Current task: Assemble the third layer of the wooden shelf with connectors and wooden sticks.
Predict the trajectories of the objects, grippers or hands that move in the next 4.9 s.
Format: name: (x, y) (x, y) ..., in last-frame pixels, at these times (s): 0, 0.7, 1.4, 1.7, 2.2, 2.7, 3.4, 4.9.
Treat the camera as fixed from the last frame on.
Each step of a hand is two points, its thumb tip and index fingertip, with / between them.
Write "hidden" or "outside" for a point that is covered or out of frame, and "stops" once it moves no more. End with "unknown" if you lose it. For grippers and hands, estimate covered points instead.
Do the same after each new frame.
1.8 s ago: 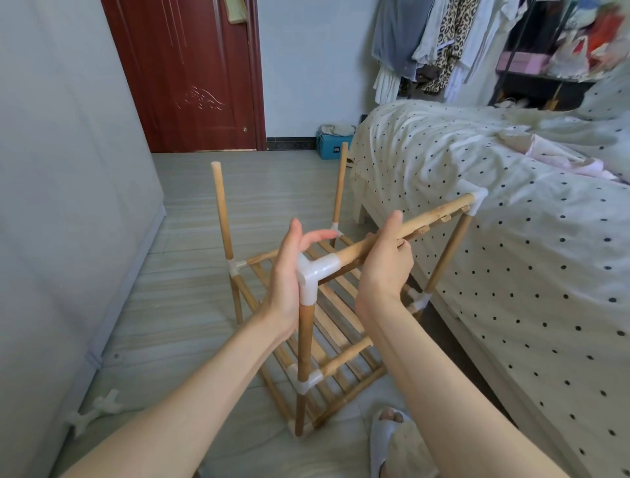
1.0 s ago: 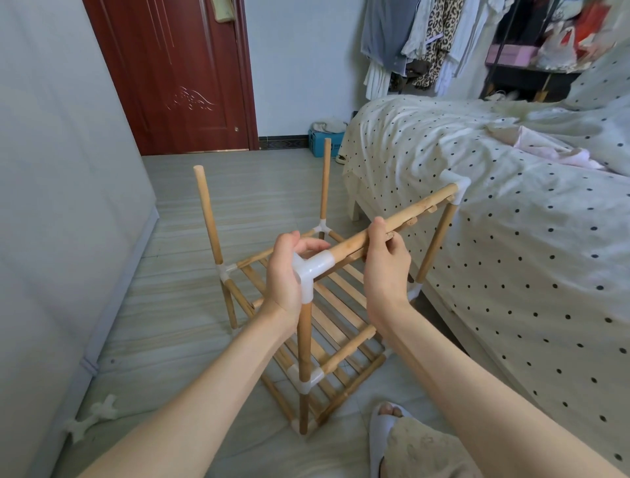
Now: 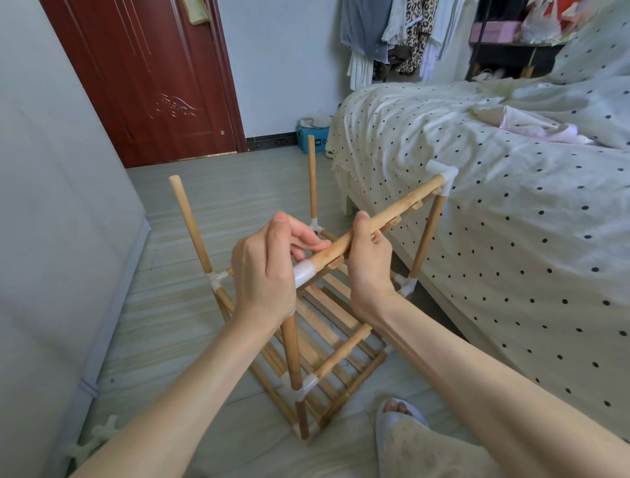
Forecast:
wooden shelf frame: (317, 330) (310, 339) (286, 318) (286, 318) (307, 295) (304, 291) (279, 299) (279, 299)
slatted wooden panel: (359, 241) (346, 242) (347, 226) (333, 234) (345, 216) (346, 213) (329, 210) (329, 210)
left hand: (278, 214)/(318, 239) (244, 217)/(276, 225) (310, 244)/(318, 215) (271, 230)/(306, 223) (221, 262)/(220, 234) (210, 254)/(197, 233) (170, 382)/(174, 367) (163, 356)/(166, 336)
right hand: (360, 213)/(356, 237) (315, 221)/(313, 243) (335, 211)/(341, 210) (324, 255)/(360, 197) (406, 223)/(420, 210) (392, 251)/(421, 227) (235, 398)/(234, 375) (243, 344)/(248, 349)

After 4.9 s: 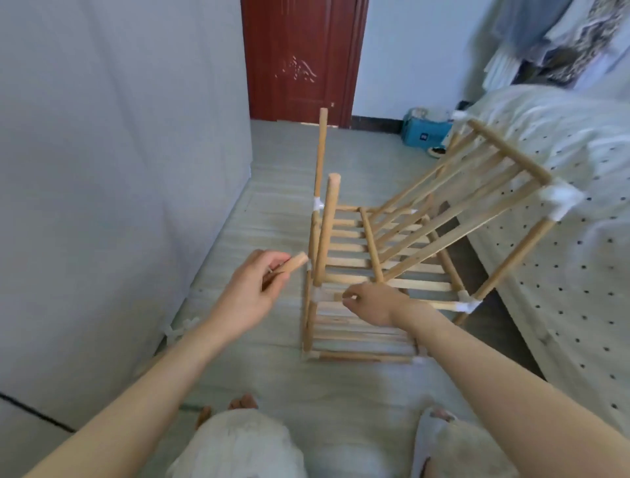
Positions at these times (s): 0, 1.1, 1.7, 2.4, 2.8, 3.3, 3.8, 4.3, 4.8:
wooden shelf frame: (384, 266) (393, 272) (386, 278) (372, 273) (390, 269) stops
wooden stick: (281, 270) (373, 208) (374, 193) (411, 186) (444, 176) stops
white plastic corner connector: (190, 324) (190, 324) (190, 324) (190, 324) (190, 324) (190, 324) (190, 324) (218, 331) (244, 294)
left hand: (284, 277)/(289, 262) (531, 188)/(538, 175) (539, 182)/(552, 176) (471, 209)/(495, 176) (342, 240)/(353, 233) (222, 310)/(230, 303) (188, 335)/(188, 315) (215, 333)/(210, 332) (240, 294)/(226, 298)
right hand: (343, 295)/(341, 301) (586, 186)/(569, 175) (574, 193)/(559, 178) (540, 214)/(557, 204) (377, 266)/(368, 273) (255, 315)/(257, 310) (246, 351)/(246, 335) (259, 361)/(261, 350) (271, 307)/(274, 302)

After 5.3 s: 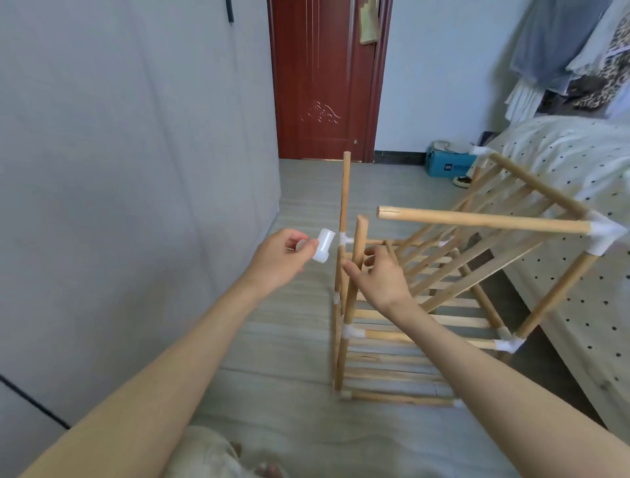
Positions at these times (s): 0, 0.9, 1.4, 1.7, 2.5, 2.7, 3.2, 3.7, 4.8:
wooden shelf frame: (423, 301) (417, 314) (418, 305) (416, 302) (377, 323) (383, 320) (401, 313) stops
slatted wooden panel: (468, 241) (462, 235) (448, 226) (448, 224) (387, 234) (392, 231) (404, 227) stops
wooden stick: (482, 220) (597, 227) (596, 199) (597, 199) (532, 201) (540, 200) (558, 195) stops
white plastic corner connector: (321, 245) (392, 285) (395, 316) (398, 348) (381, 330) (416, 273) (464, 236) (483, 246) (587, 239)
left hand: (316, 240)/(312, 242) (392, 266)/(377, 287) (403, 305)/(394, 303) (408, 339)/(402, 317) (390, 320)/(374, 329) (429, 252)/(436, 264) (492, 227)/(502, 191) (488, 253)/(498, 200) (536, 219)/(568, 216)
right hand: (343, 257)/(362, 256) (496, 290)/(521, 314) (540, 270)/(548, 288) (539, 270)/(544, 286) (499, 283)/(497, 298) (527, 263)/(553, 252) (489, 249)/(473, 258) (500, 255)/(483, 249) (576, 252)/(607, 236)

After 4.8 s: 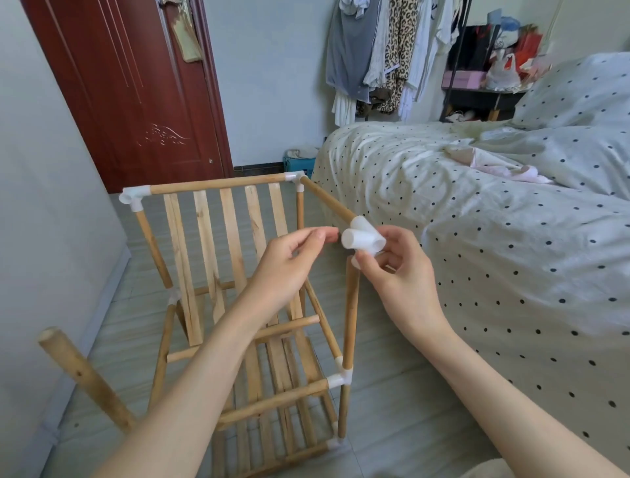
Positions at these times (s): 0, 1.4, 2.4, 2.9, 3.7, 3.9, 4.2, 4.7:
wooden stick: (330, 201) (330, 201) (330, 201) (330, 201) (325, 208) (324, 206) (315, 208) (315, 208)
white plastic corner connector: (362, 238) (368, 234) (356, 255) (354, 257) (349, 254) stops
left hand: (321, 230)/(341, 222) (346, 274)/(358, 262) (359, 293)/(368, 281) (347, 268)/(359, 265) (332, 205)/(344, 222) (336, 205)/(349, 227) (304, 253)/(312, 265) (161, 349)/(181, 355)
right hand: (357, 252)/(369, 234) (363, 245)/(372, 231) (357, 270)/(360, 238) (355, 267)/(353, 235) (350, 260)/(348, 228) (352, 258)/(352, 225) (361, 285)/(373, 302) (203, 390)/(205, 376)

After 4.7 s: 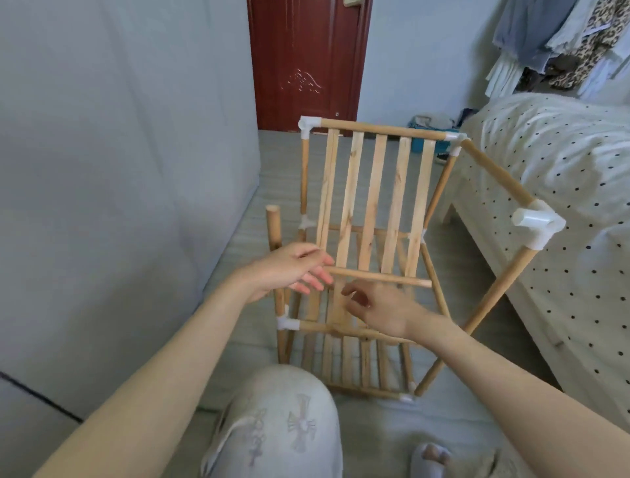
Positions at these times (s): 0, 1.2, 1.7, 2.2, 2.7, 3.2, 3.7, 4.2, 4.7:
wooden shelf frame: (369, 291) (348, 290) (358, 294) (366, 298) (367, 295) (370, 292) (370, 292) (379, 289) (388, 291)
slatted wooden panel: (374, 202) (369, 202) (371, 203) (385, 183) (388, 170) (390, 168) (393, 169) (396, 170) (404, 171)
white plastic corner connector: (539, 222) (539, 222) (539, 222) (539, 222) (539, 222) (539, 222) (525, 226) (511, 231) (505, 232)
left hand: (326, 253)/(335, 265) (286, 284)/(286, 280) (283, 283)/(283, 281) (282, 283)/(285, 280) (283, 279)/(281, 285) (330, 210)/(354, 185) (354, 216)/(385, 196) (391, 227)/(382, 202) (481, 252)/(457, 237)
right hand: (342, 299)/(340, 291) (363, 290)/(362, 270) (369, 274)/(365, 264) (383, 239)/(389, 222) (372, 217)/(385, 197) (367, 220)/(376, 197) (478, 181)/(477, 180) (518, 203)/(488, 233) (517, 210)/(501, 238)

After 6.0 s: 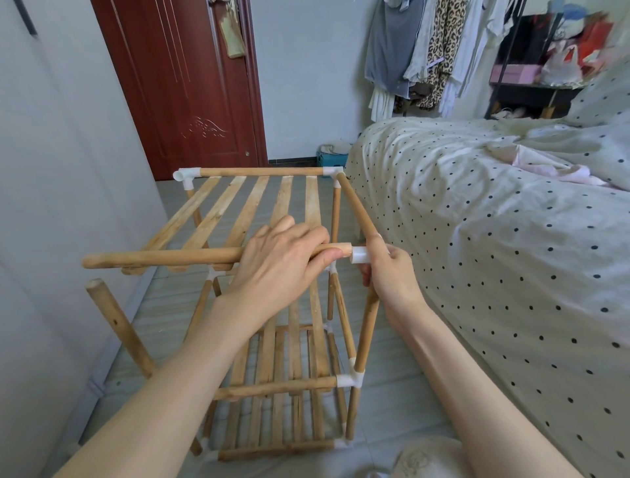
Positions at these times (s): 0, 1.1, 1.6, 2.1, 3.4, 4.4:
wooden shelf frame: (276, 340) (270, 348) (269, 348) (263, 347) (263, 337) (252, 313)
slatted wooden panel: (248, 212) (232, 222) (234, 223) (237, 219) (245, 213) (255, 192)
wooden stick: (356, 205) (356, 205) (356, 205) (356, 205) (339, 194) (305, 163)
white plastic corner connector: (364, 255) (353, 263) (350, 261) (364, 260) (364, 244) (366, 179)
left hand: (342, 248)/(322, 247) (357, 264)/(323, 259) (354, 261)/(328, 257) (302, 269)/(288, 265) (300, 259)/(297, 244) (273, 297)/(275, 236)
right hand: (368, 236)/(366, 259) (350, 240)/(347, 260) (350, 240)/(345, 260) (378, 202)/(352, 221) (361, 216)/(359, 221) (312, 225)/(318, 214)

